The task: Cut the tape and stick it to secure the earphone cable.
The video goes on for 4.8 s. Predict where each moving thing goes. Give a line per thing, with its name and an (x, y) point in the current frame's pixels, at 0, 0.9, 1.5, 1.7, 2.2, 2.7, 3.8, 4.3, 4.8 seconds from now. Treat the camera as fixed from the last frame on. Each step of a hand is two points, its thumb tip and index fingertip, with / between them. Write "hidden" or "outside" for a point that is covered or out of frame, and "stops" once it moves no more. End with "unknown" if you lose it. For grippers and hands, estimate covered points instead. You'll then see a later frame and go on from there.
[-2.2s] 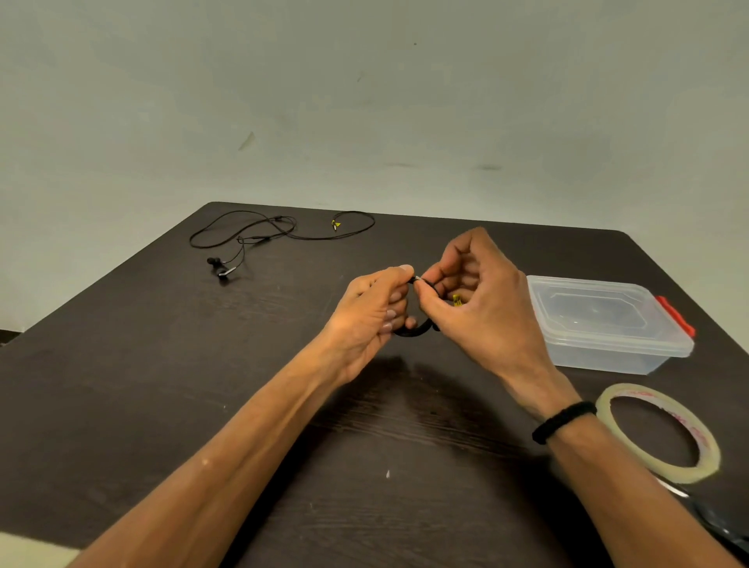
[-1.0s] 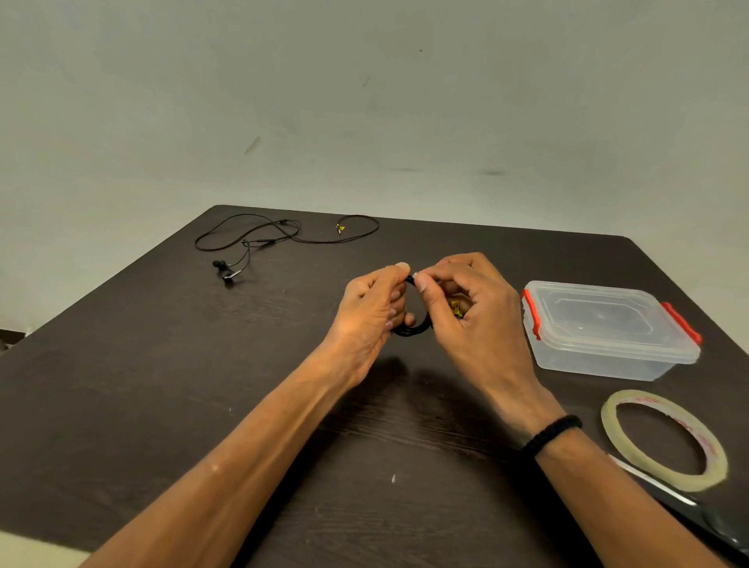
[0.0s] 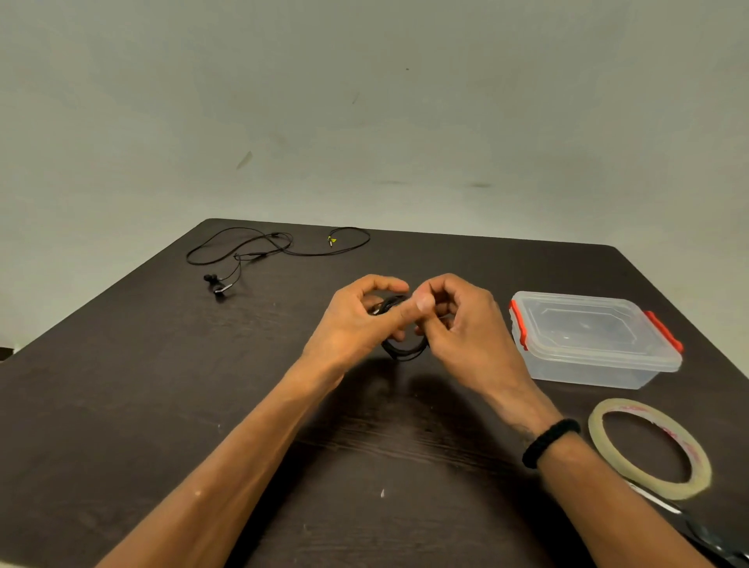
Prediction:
black earphones with yellow tag: (404, 330) (403, 321) (403, 323) (407, 325) (411, 330) (414, 334) (418, 332) (405, 328) (368, 348)
left hand: (424, 298)/(412, 295) (403, 292)/(407, 298) (399, 287)/(403, 295) (406, 295)/(409, 300) (402, 301)/(410, 308) (403, 307)/(409, 319) (405, 299)/(416, 289) (401, 313)/(397, 287) (354, 338)/(360, 318)
right hand: (414, 304)/(415, 299) (414, 303)/(414, 298) (430, 279)/(421, 286) (420, 296)/(418, 298) (421, 307)/(416, 301) (416, 314)/(413, 307) (425, 307)/(426, 301) (408, 318)/(422, 297) (386, 339)/(389, 329)

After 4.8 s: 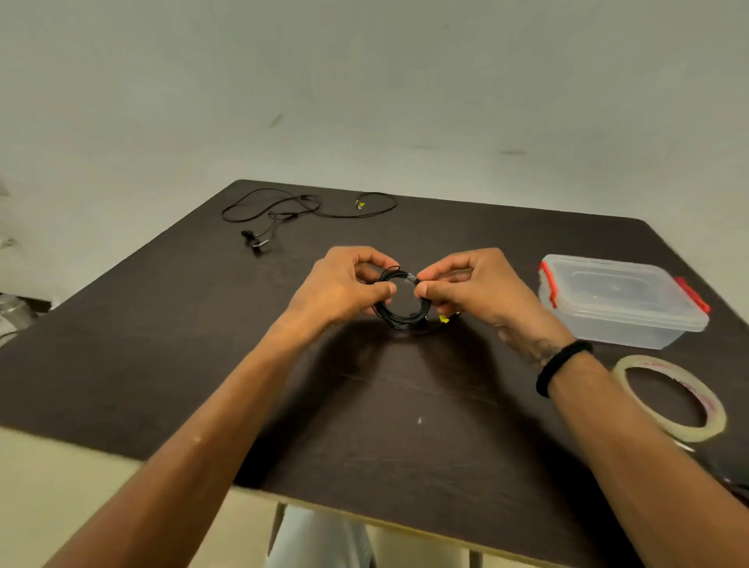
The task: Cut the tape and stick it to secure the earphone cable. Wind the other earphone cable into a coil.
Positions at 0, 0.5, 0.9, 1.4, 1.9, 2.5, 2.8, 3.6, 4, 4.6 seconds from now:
black earphones with yellow tag: (403, 299) (284, 344) (263, 344) (237, 348) stops
black earphones with yellow tag: (298, 210) (298, 210) (298, 210) (298, 210) (298, 210) (298, 210) (297, 210) (326, 227) (337, 233) (343, 259)
left hand: (389, 290)/(394, 272) (284, 317)/(297, 309) (272, 324)/(291, 292) (189, 287)/(204, 292) (224, 263)/(227, 264) (331, 222)/(331, 208) (358, 218)/(355, 215) (387, 234)/(391, 233) (413, 237)/(424, 231) (437, 254)/(444, 239)
right hand: (419, 292)/(422, 283) (335, 353)/(327, 342) (301, 330)/(302, 322) (282, 310)/(278, 302) (340, 288)/(333, 287) (361, 236)/(359, 236) (398, 220)/(393, 212) (431, 267)/(436, 273) (447, 249)/(449, 257) (454, 244)/(452, 251)

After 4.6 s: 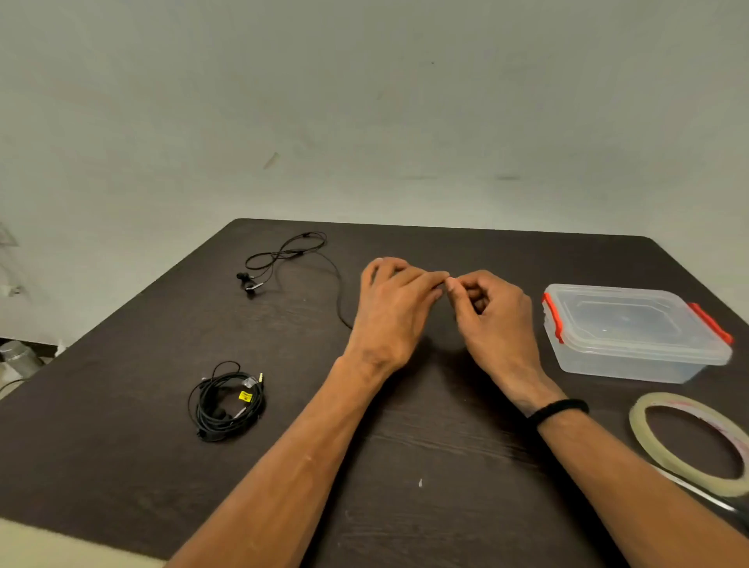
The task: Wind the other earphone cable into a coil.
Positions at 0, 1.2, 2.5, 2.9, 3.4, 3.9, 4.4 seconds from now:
black earphones with yellow tag: (339, 299) (331, 286) (334, 288) (332, 276) (336, 276) (342, 275) (351, 258)
left hand: (435, 290)/(441, 274) (431, 284)/(436, 273) (439, 278)/(444, 257) (405, 249)/(399, 258) (444, 277)/(426, 300) (436, 267)/(424, 288) (447, 268)/(431, 288)
right hand: (451, 280)/(450, 287) (446, 288)/(436, 301) (472, 292)/(459, 314) (478, 263)/(483, 261) (529, 230)/(529, 233) (441, 297)/(442, 289) (478, 247)/(469, 248)

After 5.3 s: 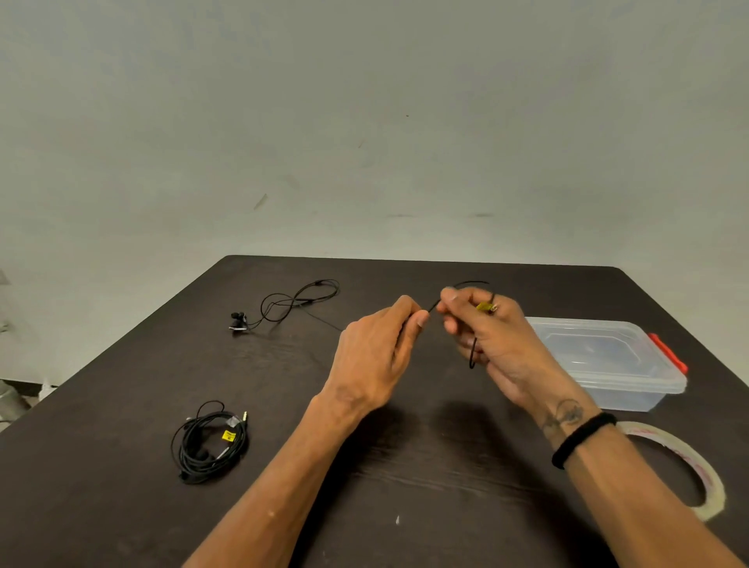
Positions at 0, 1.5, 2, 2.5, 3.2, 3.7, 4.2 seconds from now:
black earphones with yellow tag: (328, 322) (422, 322) (425, 306) (435, 273) (449, 202) (479, 216) (488, 237)
left hand: (424, 312)/(413, 326) (424, 320)/(417, 323) (403, 306)/(400, 313) (396, 296)/(401, 307) (423, 180)/(430, 194) (326, 285)/(332, 306) (293, 331)/(293, 336)
right hand: (446, 290)/(438, 315) (430, 302)/(425, 329) (463, 275)/(465, 300) (477, 226)/(457, 246) (437, 155)/(443, 207) (559, 160)/(546, 197) (573, 190)/(559, 220)

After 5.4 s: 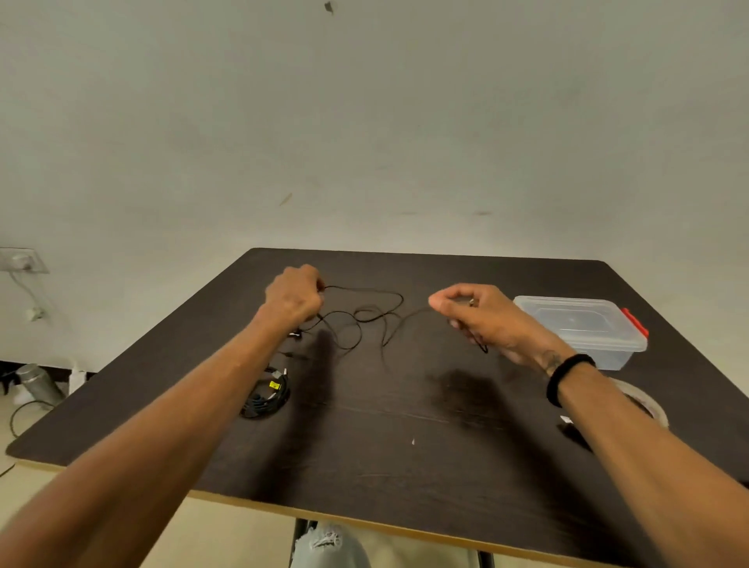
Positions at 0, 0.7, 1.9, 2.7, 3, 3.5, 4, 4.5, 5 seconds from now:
black earphones with yellow tag: (369, 316) (344, 332) (345, 339) (346, 336) (350, 336) (360, 340) (353, 343) (445, 309) (465, 292)
left hand: (321, 300)/(320, 290) (465, 299)/(478, 317) (453, 321)/(449, 337) (430, 285)/(418, 305) (431, 286)/(416, 313) (457, 324)/(452, 337) (446, 295)/(432, 310) (424, 278)/(434, 302) (450, 307)/(451, 333)
right hand: (433, 296)/(432, 305) (497, 251)/(459, 254) (465, 273)/(446, 271) (427, 315)/(423, 332) (428, 316)/(416, 324) (469, 272)/(459, 268) (449, 301)/(432, 324) (444, 288)/(438, 300) (475, 257)/(460, 260)

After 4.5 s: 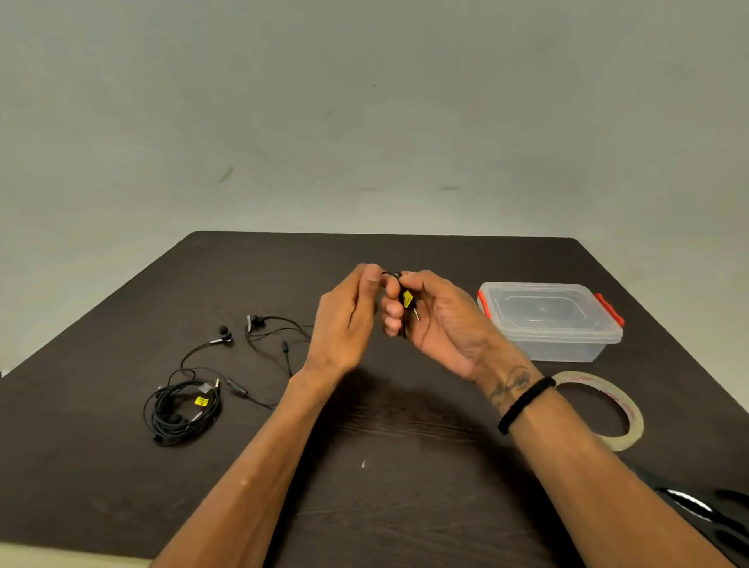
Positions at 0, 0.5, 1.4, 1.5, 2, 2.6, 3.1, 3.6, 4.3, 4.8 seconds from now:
black earphones with yellow tag: (400, 305) (423, 283) (482, 187) (483, 186) (504, 106) (445, 194) (439, 187) (472, 125) (415, 263) (440, 216)
left hand: (375, 268)/(388, 295) (407, 300)/(409, 329) (480, 61)/(435, 130) (483, 63)/(444, 137) (478, 158)/(471, 227) (459, 94)/(416, 182) (429, 92)/(434, 178) (481, 195)/(465, 266) (410, 150)/(338, 188) (419, 253)/(418, 317)
right hand: (398, 279)/(391, 295) (433, 242)/(415, 247) (486, 143)/(468, 198) (488, 134)/(476, 176) (533, 33)/(505, 21) (444, 163)/(404, 198) (439, 125)/(426, 143) (494, 62)/(447, 63) (400, 226)/(372, 266) (451, 160)/(412, 162)

